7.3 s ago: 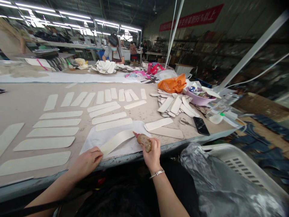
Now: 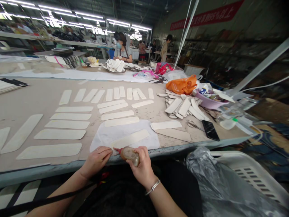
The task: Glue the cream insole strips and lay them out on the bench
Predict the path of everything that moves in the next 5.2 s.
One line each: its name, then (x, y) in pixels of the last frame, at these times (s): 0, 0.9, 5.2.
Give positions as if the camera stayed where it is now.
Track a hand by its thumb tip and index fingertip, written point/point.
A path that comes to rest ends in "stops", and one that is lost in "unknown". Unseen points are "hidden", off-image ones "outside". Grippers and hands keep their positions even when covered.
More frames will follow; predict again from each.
glue bottle with red nozzle: (129, 155) (156, 143) (156, 147)
cream insole strip: (129, 140) (128, 140) outside
left hand: (111, 153)/(113, 153) (112, 152)/(113, 153) outside
right hand: (130, 160)/(133, 151) (156, 147)/(160, 141) (153, 147)/(163, 143)

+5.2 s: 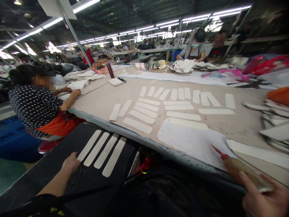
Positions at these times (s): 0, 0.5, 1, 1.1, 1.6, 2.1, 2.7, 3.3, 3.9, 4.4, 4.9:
glue bottle with red nozzle: (244, 173) (278, 185) outside outside outside outside (212, 161) (197, 151) (215, 153) (238, 157) (199, 152)
cream insole strip: (260, 154) (260, 154) (260, 154) (260, 154) (273, 152) (218, 141) (195, 141) stops

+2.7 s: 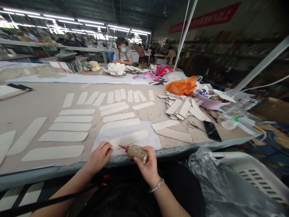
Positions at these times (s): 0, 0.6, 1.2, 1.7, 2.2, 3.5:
glue bottle with red nozzle: (137, 153) (127, 151) (141, 143) (153, 139) (128, 150) (155, 143)
right hand: (137, 157)/(143, 149) (128, 155)/(130, 147) (144, 148)/(144, 141) (152, 141)/(156, 137) (129, 155)/(132, 146) (155, 146)/(159, 141)

